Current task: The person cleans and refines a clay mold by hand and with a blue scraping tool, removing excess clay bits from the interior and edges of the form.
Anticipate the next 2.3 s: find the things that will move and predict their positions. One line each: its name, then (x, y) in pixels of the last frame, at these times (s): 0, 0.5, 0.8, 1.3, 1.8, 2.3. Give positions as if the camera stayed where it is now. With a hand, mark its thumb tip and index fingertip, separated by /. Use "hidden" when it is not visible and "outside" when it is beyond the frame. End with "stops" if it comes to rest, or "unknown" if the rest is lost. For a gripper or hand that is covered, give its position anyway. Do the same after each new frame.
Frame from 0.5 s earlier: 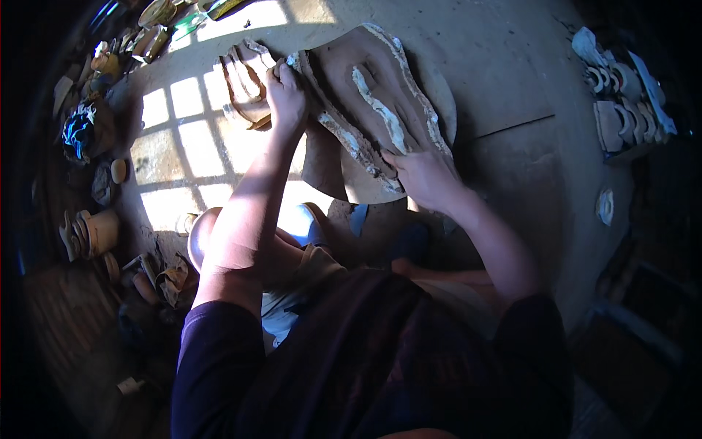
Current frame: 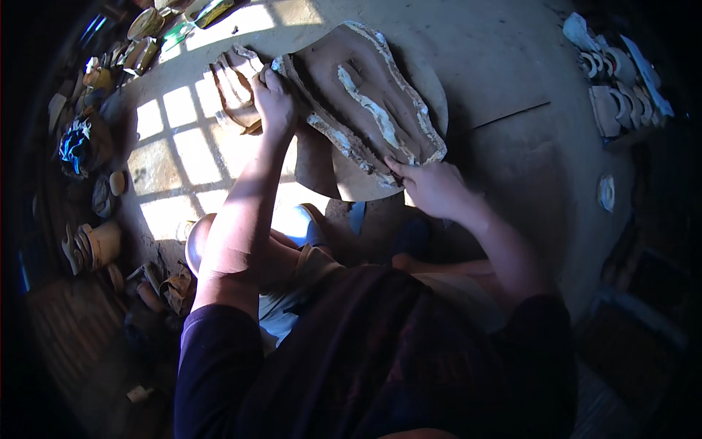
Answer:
large clay-lined plaster mold: (362, 106) (362, 106) (366, 105) (361, 102) (361, 94) (354, 89)
left hand: (268, 70)/(277, 71) (270, 67)/(274, 66) (270, 69)/(280, 75) (256, 70)/(266, 65) (261, 88)/(271, 79) (261, 67)/(274, 63)
right hand: (417, 179)/(396, 162) (403, 174)/(390, 166) (414, 175)/(415, 172) (395, 182)/(393, 163) (357, 156)/(362, 135) (282, 60)/(286, 63)

